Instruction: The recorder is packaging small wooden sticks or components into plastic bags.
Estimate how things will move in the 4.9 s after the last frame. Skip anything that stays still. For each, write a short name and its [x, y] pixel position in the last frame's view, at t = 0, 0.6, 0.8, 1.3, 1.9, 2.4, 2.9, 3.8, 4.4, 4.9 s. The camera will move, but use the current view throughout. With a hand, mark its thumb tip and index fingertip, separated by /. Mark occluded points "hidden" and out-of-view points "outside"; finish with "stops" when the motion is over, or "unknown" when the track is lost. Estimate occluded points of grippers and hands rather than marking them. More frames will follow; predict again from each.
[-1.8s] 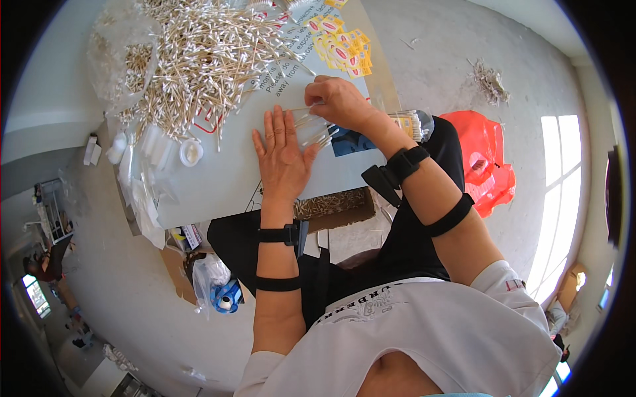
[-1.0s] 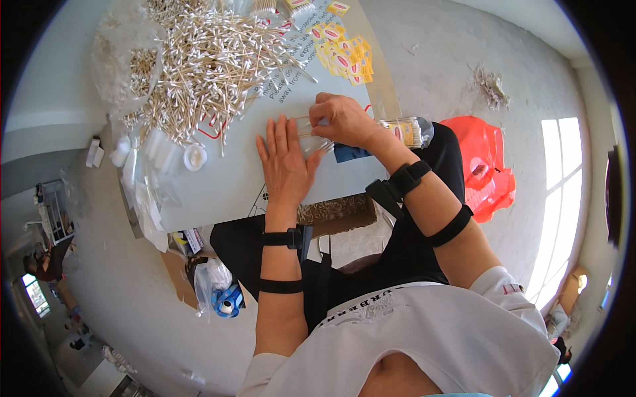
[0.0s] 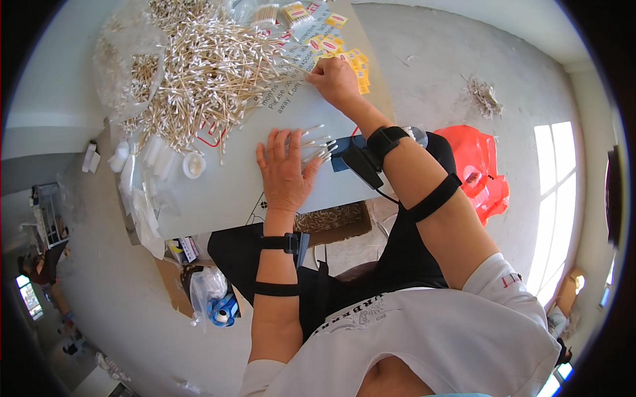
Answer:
bunch of wooden cotton swabs: [314, 148] [315, 147] [309, 145] [313, 148] [313, 153] [330, 141] [324, 147] [329, 149] [330, 152] [346, 163]
right hand: [310, 77]/[314, 77] [311, 105]/[313, 101] [308, 121]/[306, 117] [329, 125]/[325, 108] [320, 143]/[309, 133] [348, 138]/[340, 124] [347, 124]/[338, 109] [334, 162]/[325, 136] [334, 165]/[329, 141] [350, 174]/[346, 151]

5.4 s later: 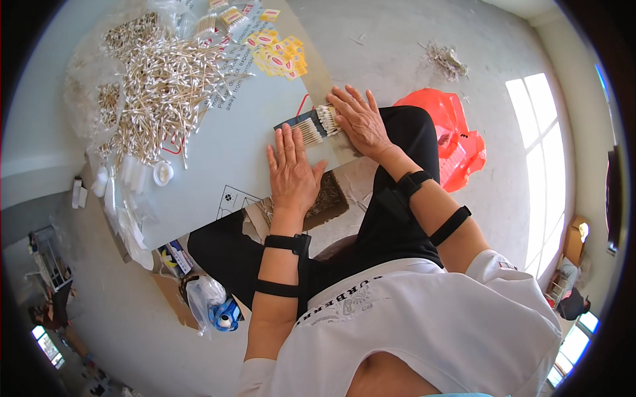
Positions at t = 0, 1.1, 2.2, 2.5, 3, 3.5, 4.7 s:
left hand: [321, 161]/[294, 129] [298, 121]/[281, 104] [309, 112]/[296, 94] stops
right hand: [335, 117]/[329, 95] [350, 91]/[337, 95] [365, 88]/[356, 85] [367, 100]/[363, 105] [359, 113]/[362, 113] [362, 94]/[353, 99] [349, 133]/[331, 107]

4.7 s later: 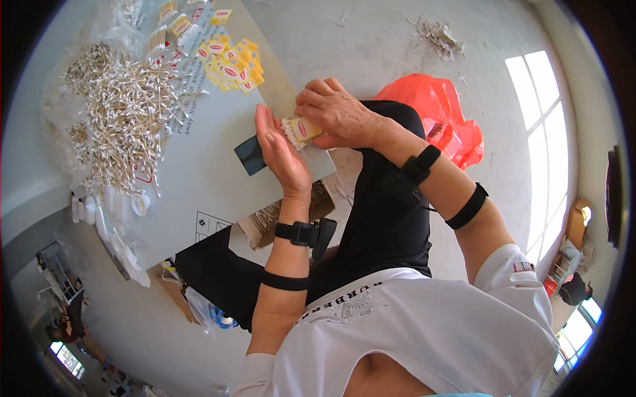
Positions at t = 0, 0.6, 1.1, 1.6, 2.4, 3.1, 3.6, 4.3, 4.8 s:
clear swab bag with yellow label: [301, 130] [297, 132] [298, 131] [298, 129] [305, 127] [317, 119] [305, 128] stops
left hand: [266, 134]/[259, 106] [266, 140]/[253, 115] [289, 145]/[263, 119] [302, 140]/[270, 111] [309, 145]/[270, 115] [319, 145]/[284, 111] [261, 134]/[253, 114] [280, 135]/[266, 114] [280, 133]/[269, 111]
right hand: [322, 141]/[299, 115] [311, 147]/[288, 120] [314, 143]/[293, 117] [308, 142]/[292, 119] [313, 135]/[303, 104] [349, 92]/[328, 90] [321, 135]/[303, 113] [315, 140]/[296, 116] [313, 142]/[294, 118]

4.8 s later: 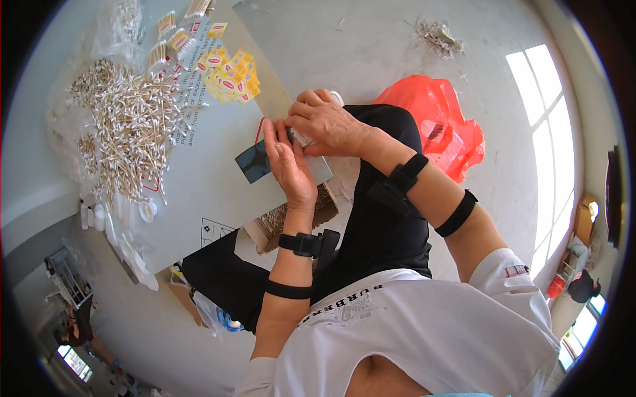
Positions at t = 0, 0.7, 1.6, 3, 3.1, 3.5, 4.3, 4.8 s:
clear swab bag with yellow label: [301, 136] [326, 116] [292, 172] [268, 172] [264, 166] [266, 167] [262, 172] [259, 169]
left hand: [276, 142]/[267, 120] [332, 139]/[304, 106] [278, 185]/[277, 185] [263, 173]/[255, 177] [258, 172]/[250, 174] [254, 164]/[247, 162] [243, 171]/[241, 171] [250, 170]/[245, 172]
right hand: [311, 148]/[291, 126] [320, 102]/[327, 96] [278, 153]/[281, 162] [275, 169]/[280, 162] [270, 165]/[275, 157] [267, 157]/[268, 150] [267, 165]/[269, 158] [265, 162]/[266, 158]

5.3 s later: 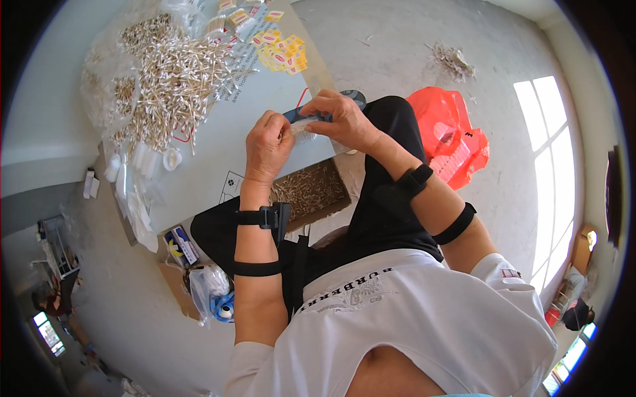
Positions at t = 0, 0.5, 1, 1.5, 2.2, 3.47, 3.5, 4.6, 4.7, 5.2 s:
clear swab bag with yellow label: [303, 128] [297, 136] [300, 132] [300, 134] [300, 134] [306, 136] [306, 135] [289, 146] [295, 147] [297, 145]
left hand: [285, 130]/[283, 128] [294, 130]/[288, 132] [294, 131]/[292, 130] [284, 133]/[285, 132] [280, 134]/[281, 134] [303, 139]/[298, 132] [303, 140]/[298, 132] [280, 131]/[287, 134] [286, 134]/[286, 129] [304, 149]/[293, 134]
right hand: [310, 126]/[309, 115] [296, 134]/[299, 131] [305, 128]/[305, 125] [310, 129]/[320, 124] [313, 128]/[318, 122] [311, 141]/[305, 130] [311, 141]/[306, 130] [310, 162]/[315, 150] [311, 162]/[313, 141] [307, 156]/[302, 136]

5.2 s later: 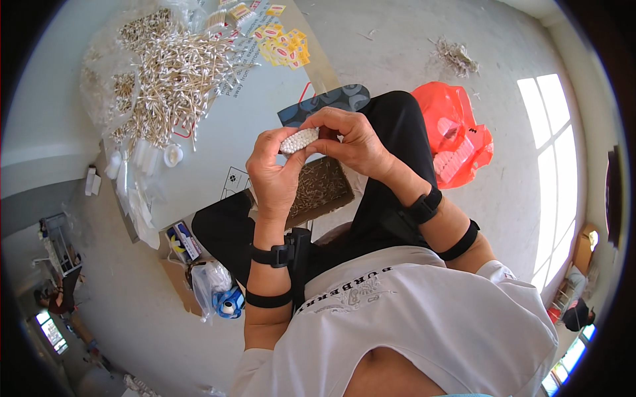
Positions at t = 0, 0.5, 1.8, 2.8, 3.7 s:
clear swab bag with yellow label: [299, 140] [301, 139] [306, 144] stops
left hand: [307, 145]/[295, 130] [305, 147]/[297, 129] [303, 148]/[300, 139] [310, 153]/[303, 144] [309, 157]/[301, 144]
right hand: [309, 152]/[305, 131] [313, 145]/[306, 128] [317, 147]/[313, 137] [323, 152]/[318, 142] [320, 153]/[316, 139]

